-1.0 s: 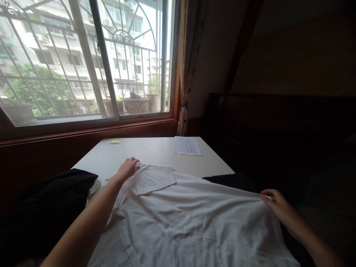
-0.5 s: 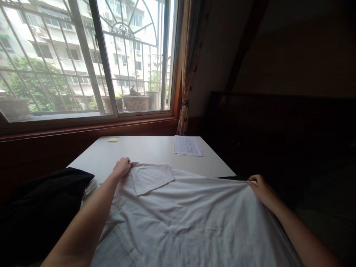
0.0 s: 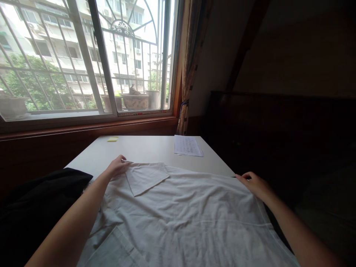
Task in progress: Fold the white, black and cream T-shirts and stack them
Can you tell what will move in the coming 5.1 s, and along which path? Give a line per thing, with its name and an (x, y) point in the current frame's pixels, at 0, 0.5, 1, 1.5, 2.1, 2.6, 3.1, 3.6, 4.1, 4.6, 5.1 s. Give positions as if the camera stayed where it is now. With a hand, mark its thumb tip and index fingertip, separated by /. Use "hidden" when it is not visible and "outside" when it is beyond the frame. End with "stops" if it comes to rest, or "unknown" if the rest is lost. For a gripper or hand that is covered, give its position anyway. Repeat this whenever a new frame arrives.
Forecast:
white T-shirt: (175, 217) (170, 220) (168, 224) (169, 222) (173, 218) stops
left hand: (129, 163)/(127, 162) (124, 172)/(122, 171) (122, 175)/(120, 173) (123, 171)/(125, 168) (144, 164)/(145, 164) (145, 163)/(146, 164) (162, 163)/(161, 164) (161, 162)/(161, 163) (161, 162)/(162, 163) (160, 160)/(161, 163) (160, 159)/(161, 158)
right hand: (237, 175)/(243, 179) (244, 209)/(241, 201) (250, 199)/(248, 199) (243, 183)/(242, 179) (234, 172)/(233, 170) (233, 174)/(232, 174) (225, 171)/(223, 173) (170, 166)/(170, 166) (182, 172)/(182, 168) (200, 172)/(199, 168) (233, 170)/(233, 169)

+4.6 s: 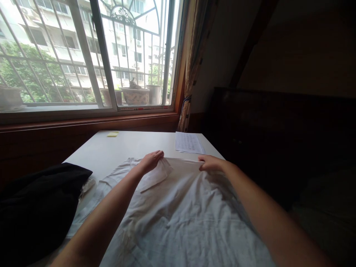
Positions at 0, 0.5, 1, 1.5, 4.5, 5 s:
white T-shirt: (175, 214) (174, 213) (175, 213) (172, 211) (169, 236) (168, 237)
left hand: (162, 157)/(163, 160) (162, 155)/(163, 155) (137, 159)/(134, 158) (127, 156)/(125, 158) unknown
right hand: (203, 170)/(201, 166) (236, 169)/(236, 168) (234, 175)/(237, 175) (232, 166)/(233, 167) outside outside

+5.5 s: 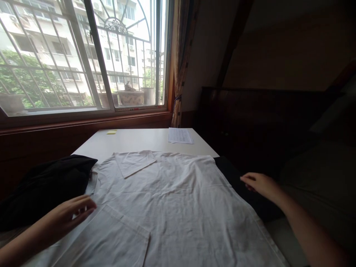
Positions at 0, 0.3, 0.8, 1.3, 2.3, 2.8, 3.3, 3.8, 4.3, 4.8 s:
white T-shirt: (164, 204) (164, 204) (166, 194) (165, 190) (165, 191) stops
right hand: (241, 178)/(242, 183) (216, 156)/(215, 159) (206, 153)/(210, 151) (207, 147)/(208, 146) (216, 157)/(215, 156) (211, 157)/(211, 153) (212, 153)/(213, 153) (209, 153)/(210, 153) (208, 154)/(208, 153) (208, 151)/(210, 150)

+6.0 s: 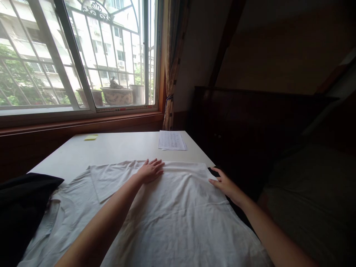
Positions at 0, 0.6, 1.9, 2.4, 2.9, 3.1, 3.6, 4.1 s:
left hand: (163, 171)/(165, 164) (161, 173)/(164, 172) (141, 164)/(143, 162) (138, 166)/(140, 167) (135, 167)/(138, 166) (135, 168)/(137, 166) (137, 164)/(138, 164) (138, 159)/(139, 161)
right hand: (209, 177)/(211, 168) (213, 196)/(210, 190) (204, 168)/(206, 167) (207, 172)/(205, 166) (208, 175)/(212, 175) (208, 178)/(208, 170) (208, 168)/(208, 168) (201, 156)/(199, 156)

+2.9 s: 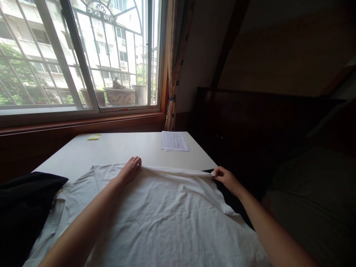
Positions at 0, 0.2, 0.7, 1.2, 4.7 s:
white T-shirt: (152, 216) (152, 216) (152, 216) (153, 210) (153, 240)
left hand: (138, 167)/(141, 167) (139, 168)/(141, 167) (141, 164)/(141, 164) (141, 159)/(142, 162) outside
right hand: (212, 176)/(216, 176) (212, 179)/(212, 172) (212, 169)/(212, 169) (204, 158)/(202, 157) (231, 212)/(224, 198)

